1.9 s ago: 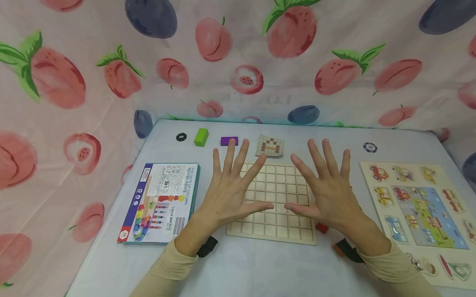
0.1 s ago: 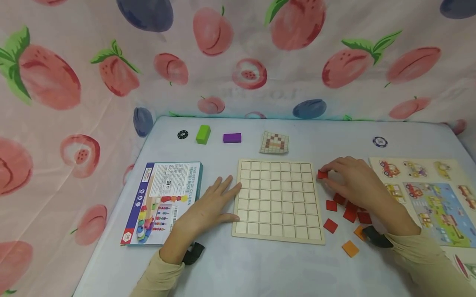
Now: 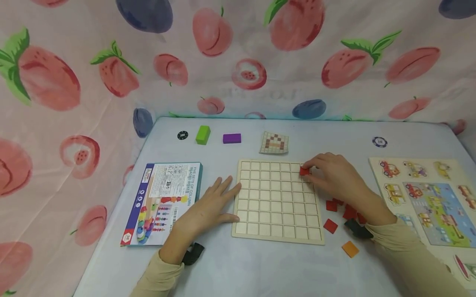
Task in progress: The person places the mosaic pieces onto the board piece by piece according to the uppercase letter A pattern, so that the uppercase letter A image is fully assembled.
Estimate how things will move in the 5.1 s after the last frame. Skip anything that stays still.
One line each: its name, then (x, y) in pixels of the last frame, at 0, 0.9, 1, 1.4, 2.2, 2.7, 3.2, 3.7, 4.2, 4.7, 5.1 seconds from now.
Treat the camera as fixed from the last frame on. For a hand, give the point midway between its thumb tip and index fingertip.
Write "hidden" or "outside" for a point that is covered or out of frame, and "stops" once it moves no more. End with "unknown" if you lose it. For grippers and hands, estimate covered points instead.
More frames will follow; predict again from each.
red square mosaic tile: (304, 172) (275, 166) stops
red square mosaic tile: (355, 185) (355, 185) (355, 185) (355, 185) (350, 179) (309, 174) (286, 176) stops
red square mosaic tile: (338, 201) (338, 201) (338, 201) (338, 201) (338, 201) (338, 201) (340, 199) (342, 197) (344, 196) (345, 195) (331, 190)
right hand: (305, 174) (281, 170) (287, 171) (337, 182) (349, 184) (310, 178) (287, 179) (316, 187) (339, 198) (342, 198) (329, 192)

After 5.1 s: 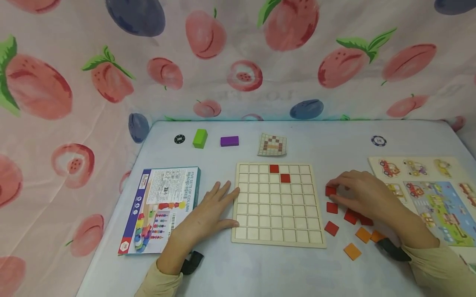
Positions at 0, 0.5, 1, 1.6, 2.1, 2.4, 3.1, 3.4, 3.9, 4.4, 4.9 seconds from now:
red square mosaic tile: (331, 191) (298, 188) stops
red square mosaic tile: (332, 208) (332, 208) (332, 208) (333, 207) (330, 202) (322, 200) (298, 199) stops
right hand: (329, 193) (299, 191) (309, 194) (331, 209) (328, 206) (320, 203) (298, 202) (301, 203) (344, 206) (355, 206) (352, 204)

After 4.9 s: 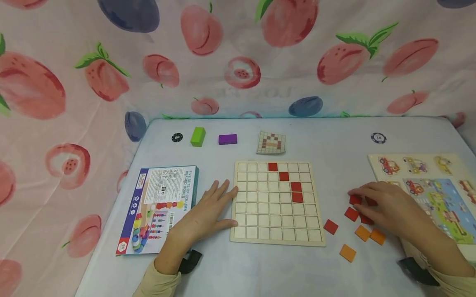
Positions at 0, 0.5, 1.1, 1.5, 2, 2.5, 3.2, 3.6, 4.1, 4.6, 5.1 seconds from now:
red square mosaic tile: (356, 199) (309, 205) (298, 209) stops
red square mosaic tile: (370, 201) (370, 201) (370, 201) (371, 200) (372, 200) (355, 192) (265, 175) stops
red square mosaic tile: (351, 214) (351, 214) (351, 214) (351, 214) (351, 214) (351, 214) hidden hidden hidden (351, 212) (315, 193)
right hand: (352, 202) (309, 208) (298, 213) (319, 204) (370, 203) (353, 195) (267, 178) (267, 179) (320, 196) (345, 215) (311, 196)

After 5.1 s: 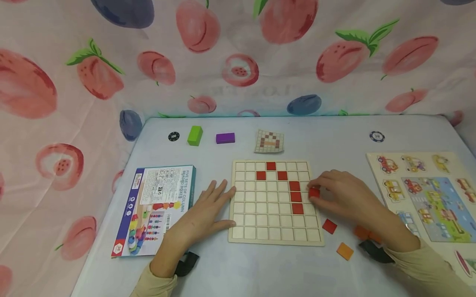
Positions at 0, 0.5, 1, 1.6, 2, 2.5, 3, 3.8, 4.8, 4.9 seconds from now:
red square mosaic tile: (314, 192) (254, 185) (250, 186) stops
red square mosaic tile: (365, 217) (365, 217) (365, 217) (365, 217) (365, 217) (367, 215) (304, 196) (251, 198) stops
right hand: (310, 195) (254, 187) (252, 188) (309, 204) (350, 215) (361, 220) (302, 199) (250, 199) (320, 216) (325, 222)

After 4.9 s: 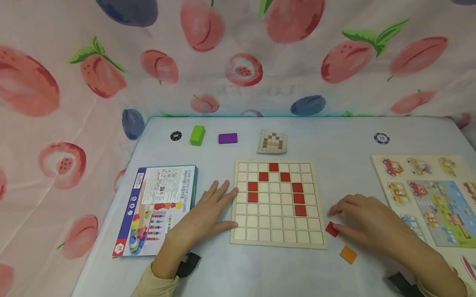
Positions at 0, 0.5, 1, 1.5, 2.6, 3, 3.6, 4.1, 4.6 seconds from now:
red square mosaic tile: (332, 229) (335, 220) (312, 209) (257, 211) (253, 209) stops
orange square mosaic tile: (348, 254) (348, 254) (348, 254) hidden hidden (348, 253) (345, 228) (296, 204) (263, 199)
right hand: (328, 225) (335, 225) (311, 212) (261, 211) (298, 226) (336, 249) (339, 230) (293, 206) (262, 201)

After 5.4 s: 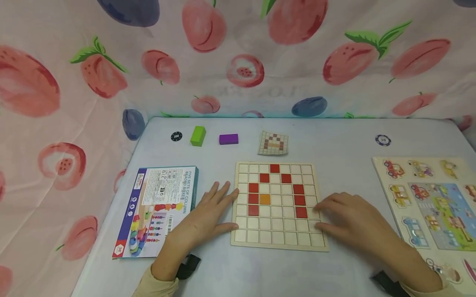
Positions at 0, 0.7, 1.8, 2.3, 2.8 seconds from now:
orange square mosaic tile: hidden (364, 233) (276, 200) stops
right hand: (314, 219) (355, 232) (279, 203) (331, 222) (376, 242)

